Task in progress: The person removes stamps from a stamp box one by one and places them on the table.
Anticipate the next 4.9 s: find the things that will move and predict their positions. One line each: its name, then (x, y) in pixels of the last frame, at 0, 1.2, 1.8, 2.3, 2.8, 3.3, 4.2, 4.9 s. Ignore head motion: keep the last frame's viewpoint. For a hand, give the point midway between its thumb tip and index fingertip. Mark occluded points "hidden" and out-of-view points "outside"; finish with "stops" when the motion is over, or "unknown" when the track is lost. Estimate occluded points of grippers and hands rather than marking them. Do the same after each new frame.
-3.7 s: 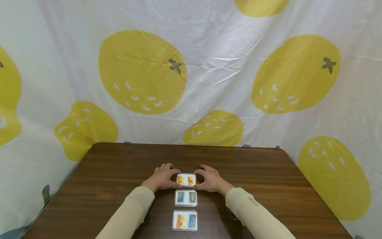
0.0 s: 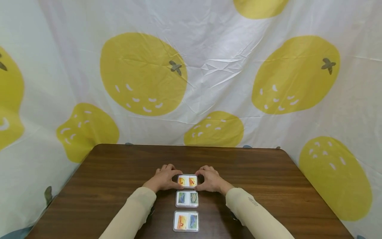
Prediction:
clear plastic stamp box lid: (187, 181) (188, 180) (187, 180) (188, 180) (187, 179) (185, 179) (181, 179) (168, 177)
left hand: (186, 177) (185, 176) (185, 176) (184, 176) (183, 175) (182, 175) (179, 175) (166, 174)

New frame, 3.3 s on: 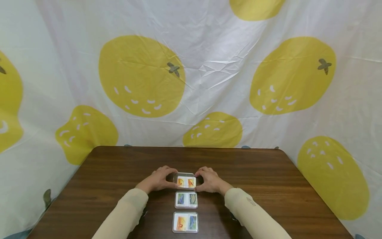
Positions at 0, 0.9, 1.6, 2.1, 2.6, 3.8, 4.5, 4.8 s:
clear plastic stamp box lid: (184, 180) (180, 180) (167, 178) (155, 178) (146, 178) (143, 181) stops
left hand: (181, 176) (178, 176) (165, 175) (155, 174) (146, 175) (143, 175) (152, 173) (156, 171)

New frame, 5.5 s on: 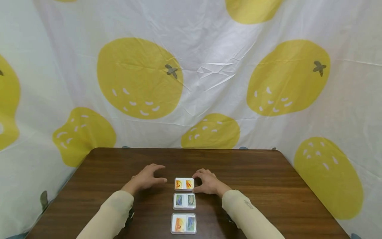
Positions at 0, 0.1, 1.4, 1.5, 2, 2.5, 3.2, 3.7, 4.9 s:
left hand: (169, 170) (171, 170) (181, 176) stops

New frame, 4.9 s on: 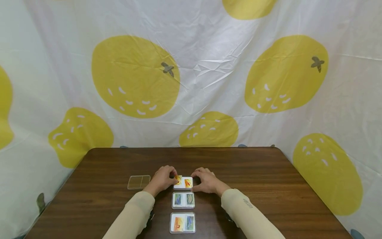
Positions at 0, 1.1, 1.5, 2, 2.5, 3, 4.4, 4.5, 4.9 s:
orange and yellow stamp: (178, 180) (178, 175) (175, 174) (170, 177) (169, 180) (169, 181) stops
left hand: (180, 176) (180, 171) (176, 170) (171, 172) (170, 175) (170, 176) (170, 172) (170, 172) (173, 169)

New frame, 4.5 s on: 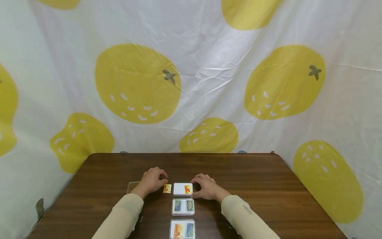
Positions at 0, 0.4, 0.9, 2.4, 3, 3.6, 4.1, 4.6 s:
left hand: (171, 177) (173, 175) (176, 174) (186, 179) (188, 180) stops

